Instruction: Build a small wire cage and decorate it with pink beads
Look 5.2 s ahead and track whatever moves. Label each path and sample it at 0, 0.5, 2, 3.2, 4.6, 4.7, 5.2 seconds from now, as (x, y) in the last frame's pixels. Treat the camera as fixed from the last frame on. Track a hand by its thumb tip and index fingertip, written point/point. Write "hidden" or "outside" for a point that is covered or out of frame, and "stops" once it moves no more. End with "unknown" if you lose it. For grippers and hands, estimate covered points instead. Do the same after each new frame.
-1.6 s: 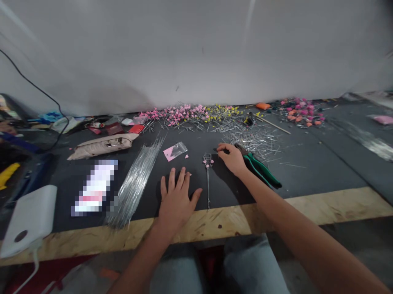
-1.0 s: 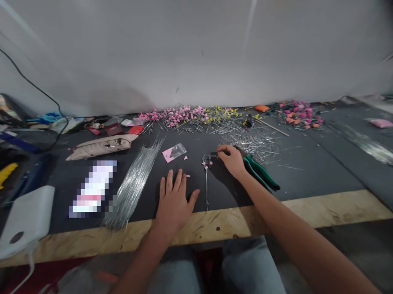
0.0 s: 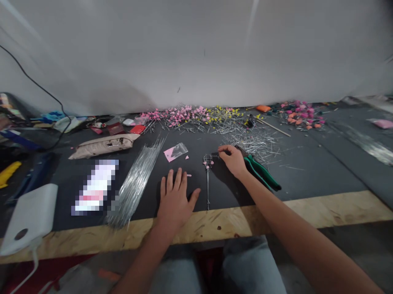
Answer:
small pink bead: (189, 175) (185, 175) (182, 176) (207, 160) (197, 157) (195, 157) (198, 158)
left hand: (197, 191)/(188, 173) (198, 190)/(191, 175) (181, 180)/(180, 176) (207, 163)/(204, 158) (197, 157)/(196, 155) (196, 157)/(195, 155) (199, 159)/(199, 158)
right hand: (222, 153)/(218, 151) (221, 153)/(218, 151) (223, 153)/(219, 151) (216, 159)/(214, 156) (219, 156)/(219, 153) (221, 159)/(220, 154) (217, 167)/(218, 165)

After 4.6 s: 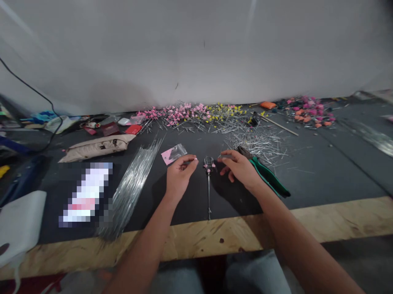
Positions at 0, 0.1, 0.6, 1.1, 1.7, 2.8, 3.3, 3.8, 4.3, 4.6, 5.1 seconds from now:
wire cage with long stem and pink beads: (209, 173) (209, 173) (206, 173) (204, 172) (205, 173) (204, 173) (204, 176) (199, 173) (198, 177) stops
small pink bead: (196, 160) (195, 160) (198, 161) (202, 163) (210, 168) (201, 171) (231, 203) (195, 183) (198, 181) stops
left hand: (197, 161)/(196, 158) (196, 160)/(195, 158) (199, 162)/(199, 161) (202, 165)/(203, 164) (211, 171)/(211, 169) (200, 176)/(201, 173) (231, 206)/(233, 204) (195, 185)/(197, 183) (197, 182)/(198, 180) stops
right hand: (222, 159)/(221, 155) (223, 162)/(222, 156) (219, 171)/(220, 169) (215, 166)/(212, 163) (212, 167)/(212, 173) (211, 157)/(200, 151) (205, 160)/(200, 158) (210, 163)/(207, 162) (209, 171)/(215, 176) stops

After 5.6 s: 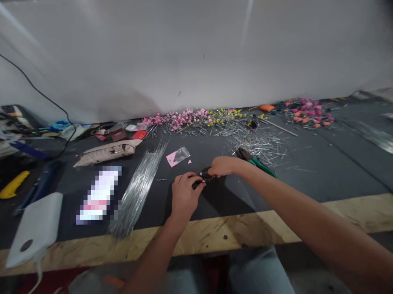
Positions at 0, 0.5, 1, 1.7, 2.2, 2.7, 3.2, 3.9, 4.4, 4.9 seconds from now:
wire cage with long stem and pink beads: (201, 176) (201, 178) (201, 176) (201, 176) (198, 175) (203, 172) (204, 170) stops
small pink bead: (203, 181) (203, 181) (203, 181) (202, 180) (202, 179) (208, 171) (209, 169) hidden hidden hidden
left hand: (203, 183)/(203, 181) (203, 183)/(202, 181) (201, 183)/(202, 182) (202, 183)/(201, 181) (185, 179)/(187, 175) (193, 186)/(196, 184) (187, 172)/(189, 164) (193, 163)/(195, 160) (198, 157)/(199, 154) (200, 157)/(200, 154)
right hand: (211, 173)/(216, 180) (210, 174)/(217, 180) (210, 174)/(217, 180) (210, 174)/(217, 180) (210, 173)/(217, 178) (210, 160)/(213, 161) (211, 151)/(211, 153) (218, 156)/(218, 153) (210, 151)/(211, 150) (207, 154)/(204, 153)

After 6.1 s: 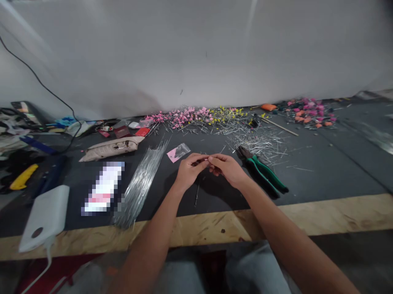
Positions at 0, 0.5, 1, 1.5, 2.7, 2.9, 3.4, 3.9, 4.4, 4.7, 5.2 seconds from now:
left hand: (208, 162)/(210, 158) (204, 160)/(205, 159) (194, 154)/(196, 151) (190, 148)/(186, 149) (193, 153)/(194, 151) (190, 154)/(192, 151) (190, 165)/(192, 163) (184, 167)/(187, 166) (185, 170)/(189, 165) (214, 182)/(219, 176) (207, 179)/(213, 179)
right hand: (210, 159)/(207, 162) (207, 159)/(207, 164) (208, 160)/(206, 158) (205, 163)/(204, 163) (200, 162)/(199, 163) (201, 160)/(198, 160) (202, 164)/(206, 164) (207, 170)/(207, 169) (212, 177)/(211, 179) (210, 176)/(212, 185) (210, 174)/(210, 183)

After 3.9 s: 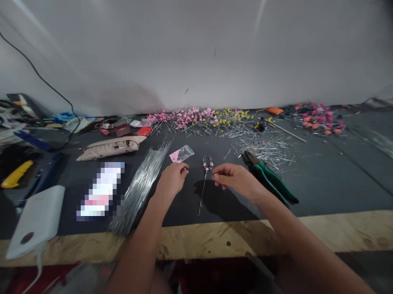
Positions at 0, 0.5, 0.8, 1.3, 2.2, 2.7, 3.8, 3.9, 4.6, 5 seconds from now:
small pink bead: hidden hidden (188, 167) (188, 167) (188, 167) (187, 169) (207, 175) (211, 179) (216, 186) (189, 172)
left hand: (187, 171)/(191, 169) (189, 174)/(193, 169) (222, 190)/(227, 184) (214, 186)/(220, 186) (206, 181)/(209, 181) (185, 168)/(187, 168) (206, 177)/(206, 175) (211, 180)/(210, 178) (214, 187)/(217, 188) (189, 173)/(192, 172)
right hand: (214, 177)/(212, 175) (219, 184)/(217, 187) (217, 183)/(219, 192) (217, 181)/(216, 191) (220, 181)/(220, 187) (221, 180)/(218, 178) (218, 183)/(217, 184) (218, 183)/(217, 184) (218, 185)/(216, 188) (222, 179)/(220, 182)

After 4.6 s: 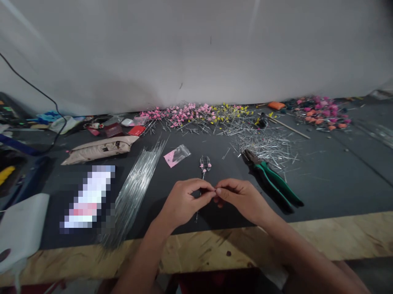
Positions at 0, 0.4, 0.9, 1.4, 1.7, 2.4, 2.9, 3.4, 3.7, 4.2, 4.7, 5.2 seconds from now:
small pink bead: (214, 191) (185, 175) (185, 173) (184, 170) stops
left hand: (212, 193)/(215, 194) (185, 176)/(188, 175) (179, 174)/(183, 172) (185, 174)/(186, 173) (183, 175)/(186, 169) (215, 194)/(222, 190) (181, 182)/(181, 182) (188, 195)/(186, 185) (185, 208)/(182, 196) (181, 196)/(181, 195) (191, 181)/(191, 180) (195, 195)/(190, 182)
right hand: (217, 191)/(214, 194) (221, 184)/(219, 187) (223, 184)/(218, 185) (217, 192)/(216, 193) (217, 192)/(214, 193) (217, 188)/(213, 200) (232, 198)/(223, 201) (239, 201)/(230, 202) (239, 202)/(231, 204) (238, 202)/(231, 203) (235, 203)/(228, 206) (235, 205)/(228, 207)

